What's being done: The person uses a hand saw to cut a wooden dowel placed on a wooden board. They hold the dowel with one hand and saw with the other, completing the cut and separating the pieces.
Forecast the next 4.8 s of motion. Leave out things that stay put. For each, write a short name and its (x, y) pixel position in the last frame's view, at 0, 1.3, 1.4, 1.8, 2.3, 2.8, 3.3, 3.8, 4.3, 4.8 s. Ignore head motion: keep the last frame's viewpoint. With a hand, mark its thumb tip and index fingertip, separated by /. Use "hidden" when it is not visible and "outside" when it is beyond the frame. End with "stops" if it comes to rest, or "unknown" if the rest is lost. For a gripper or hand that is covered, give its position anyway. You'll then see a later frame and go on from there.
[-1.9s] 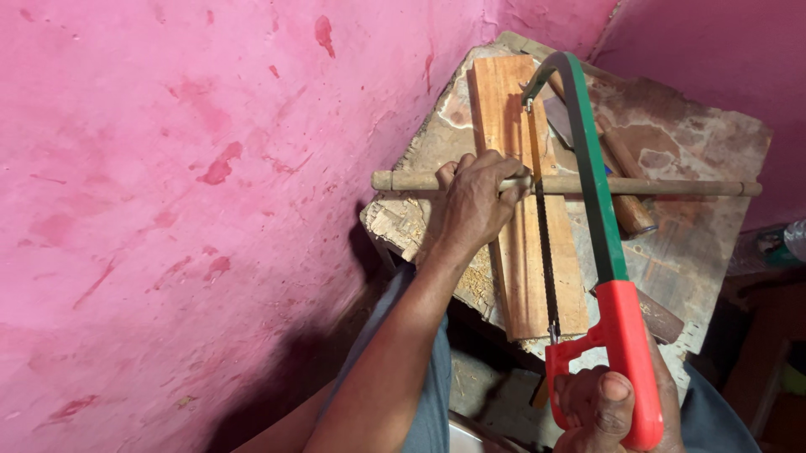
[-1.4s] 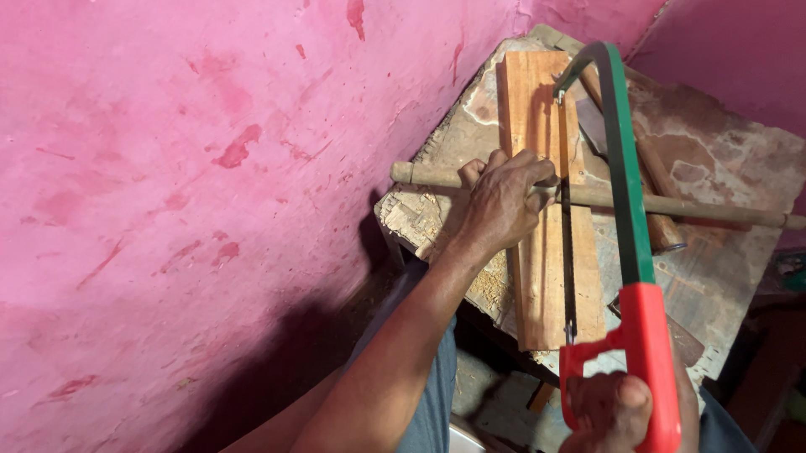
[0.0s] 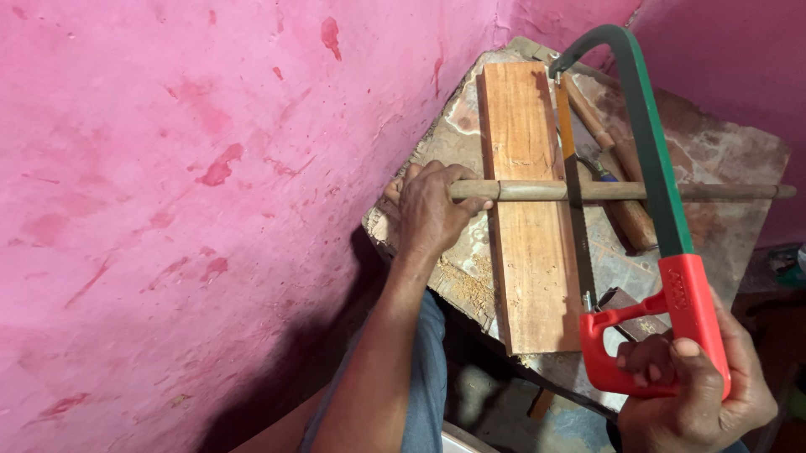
green hacksaw with red handle: (667, 214) (685, 211) (687, 210) (690, 213) (694, 211) (703, 215) (694, 213) (753, 222) (705, 220) (635, 231)
long wooden dowel: (598, 191) (602, 190) (607, 191) (616, 191) (629, 190) (643, 189) (639, 189) (637, 193) (594, 189) (583, 188)
left hand: (489, 207)/(474, 184) (387, 161)/(416, 145) (399, 158)/(420, 146) (421, 159)/(430, 147) (476, 159)/(467, 148) (514, 196)/(508, 177) (520, 202)/(522, 176) (526, 206)/(525, 178) (555, 195)/(551, 176) (541, 184)/(542, 180)
right hand: (682, 339)/(694, 286) (699, 333)/(715, 299) (701, 331)/(716, 297) (704, 327)/(717, 292) (706, 324)/(717, 289) (717, 325)/(724, 291) (709, 326)/(723, 288) (752, 344)/(771, 307) (715, 349)/(745, 312) (653, 369)/(687, 326)

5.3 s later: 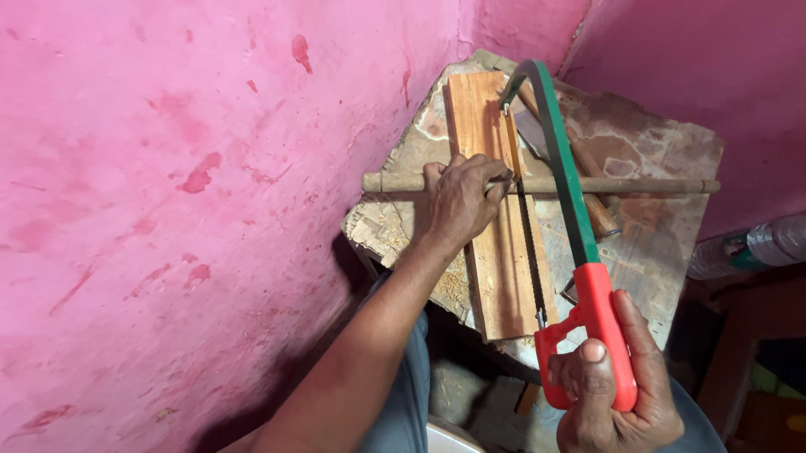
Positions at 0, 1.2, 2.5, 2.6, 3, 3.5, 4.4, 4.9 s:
green hacksaw with red handle: (577, 226) (554, 233) (570, 262) (565, 236) (548, 188) (553, 167) (584, 116) outside
long wooden dowel: (542, 185) (518, 191) (521, 191) (523, 188) (525, 189) (516, 171) (517, 136) (532, 270)
wooden board: (501, 214) (501, 214) (501, 214) (501, 214) (501, 214) (497, 209) (496, 166) (490, 180)
left hand: (502, 191)/(504, 184) (491, 172)/(445, 207) (491, 175)/(446, 205) (490, 174)/(446, 206) (491, 175)/(442, 206) (488, 160)/(445, 183) (482, 145)/(433, 165) (485, 316)/(450, 247)
right hand: (595, 343)/(625, 302) (575, 348)/(599, 308) (596, 376)/(626, 333) (595, 361)/(620, 321) (565, 275)/(586, 234) (568, 253)/(588, 213) (609, 216)/(636, 172) outside

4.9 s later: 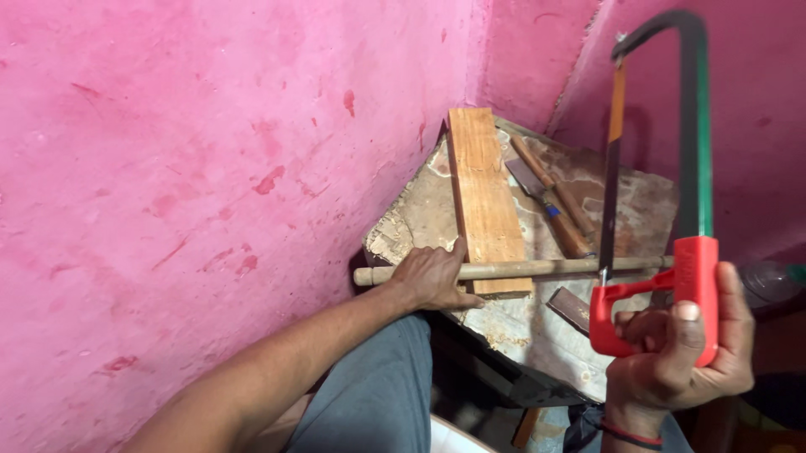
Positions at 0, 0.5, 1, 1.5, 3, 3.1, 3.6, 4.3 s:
green hacksaw with red handle: (695, 195) (688, 199) (741, 227) (735, 217) (697, 217) (691, 219) (691, 217) (680, 219)
long wooden dowel: (519, 269) (532, 242) (542, 240) (570, 212) (512, 183) (511, 183) (505, 182) (493, 238)
wooden board: (486, 201) (500, 185) (509, 181) (510, 175) (478, 164) stops
left hand: (480, 306)/(452, 252) (504, 291)/(475, 238) (522, 287)/(486, 206) (560, 229)/(506, 180) (511, 204)/(464, 163) (513, 202)/(463, 161) (492, 202)/(459, 181) (459, 252)/(451, 238)
right hand: (694, 301)/(721, 264) (684, 304)/(710, 275) (722, 319)/(754, 293) (708, 295)/(736, 279) (689, 292)/(713, 274) (682, 291)/(709, 272) (677, 296)/(703, 269) (674, 300)/(703, 273)

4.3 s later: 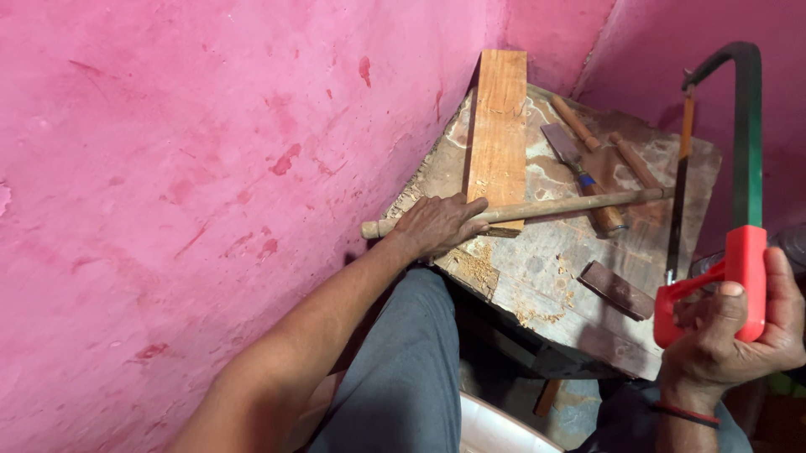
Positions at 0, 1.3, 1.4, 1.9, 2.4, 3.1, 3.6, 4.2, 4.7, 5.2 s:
green hacksaw with red handle: (747, 191) (566, 236) (568, 236) (696, 218) (770, 219) outside (742, 319) (758, 341) (805, 216) (731, 206)
long wooden dowel: (523, 211) (528, 199) (531, 200) (540, 215) (542, 211) (661, 121) (670, 133) (579, 253) (550, 236) (551, 236)
short light wooden peg: (576, 123) (576, 123) (576, 123) (576, 123) (576, 123) (585, 136) hidden hidden (510, 247) hidden
left hand: (486, 227)/(476, 211) (497, 209)/(484, 173) (501, 213)/(491, 175) (506, 237)/(485, 211) (507, 236)/(489, 199) (599, 130)/(609, 123) (616, 142)/(616, 125) (502, 260)/(517, 232) (508, 251)/(497, 225) (512, 251)/(517, 217)
right hand: (736, 280)/(767, 251) (585, 333)/(607, 299) (586, 334)/(609, 301) (688, 319)/(721, 293) (746, 306)/(780, 280) outside (787, 340)/(750, 342) outside/(760, 345) (763, 298)/(789, 277) (708, 287)/(741, 264)

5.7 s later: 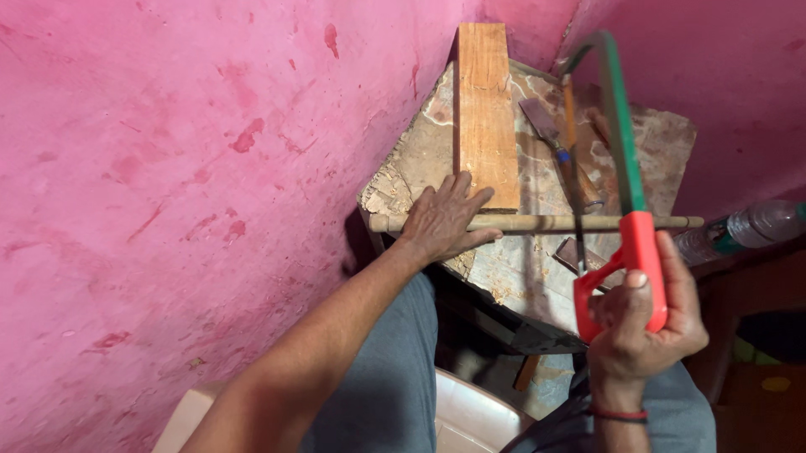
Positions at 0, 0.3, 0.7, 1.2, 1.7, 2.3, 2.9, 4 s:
green hacksaw with red handle: (630, 182) (577, 222) (559, 241) (675, 248) (720, 147) (791, 144) (777, 138) (773, 143)
long wooden dowel: (535, 223) (527, 216) (529, 216) (531, 220) (501, 248) (508, 62) (533, 125) (525, 151)
chisel with wooden handle and blue band: (563, 156) (563, 156) (563, 156) (563, 156) (563, 156) (563, 156) (563, 156) (565, 119)
short light wooden peg: hidden hidden hidden hidden (448, 213) (499, 196) (550, 178) (541, 157)
left hand: (499, 236)/(491, 193) (493, 230)/(491, 188) (491, 231)/(481, 172) (473, 236)/(475, 195) (424, 243)/(428, 218) (449, 155)/(437, 143) (561, 145)/(535, 148) (648, 177)/(633, 137)
right hand: (636, 271)/(656, 237) (592, 318)/(612, 281) (576, 343)/(597, 304) (672, 353)/(693, 317) (740, 225)/(750, 196) (785, 240)/(764, 212) (800, 221)/(796, 191) (789, 219)/(794, 191)

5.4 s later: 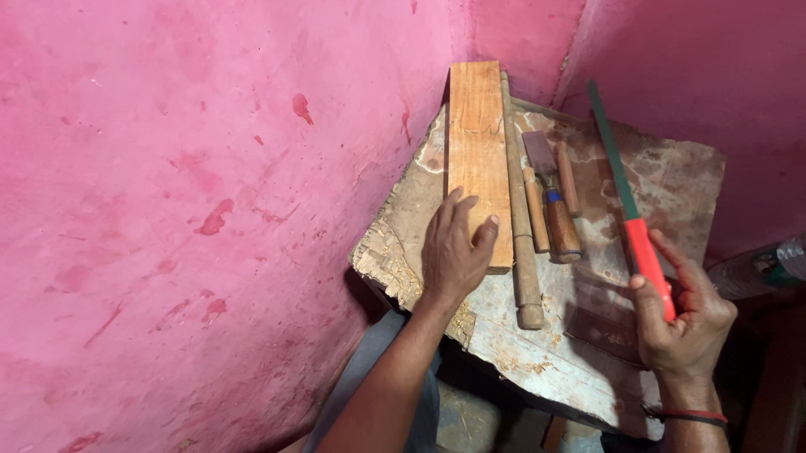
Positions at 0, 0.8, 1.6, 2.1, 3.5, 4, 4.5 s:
green hacksaw with red handle: (627, 201) (571, 217) (585, 217) (593, 219) stops
left hand: (493, 222)/(469, 195) (479, 216)/(459, 188) (497, 221)/(465, 188) (494, 218)/(465, 185) (512, 215)/(479, 181) (513, 223)/(477, 180) (511, 222)/(478, 179)
right hand: (635, 271)/(656, 237) (566, 291)/(594, 245) (571, 278)/(601, 239) (587, 281)/(618, 255) (549, 272)/(573, 231) stops

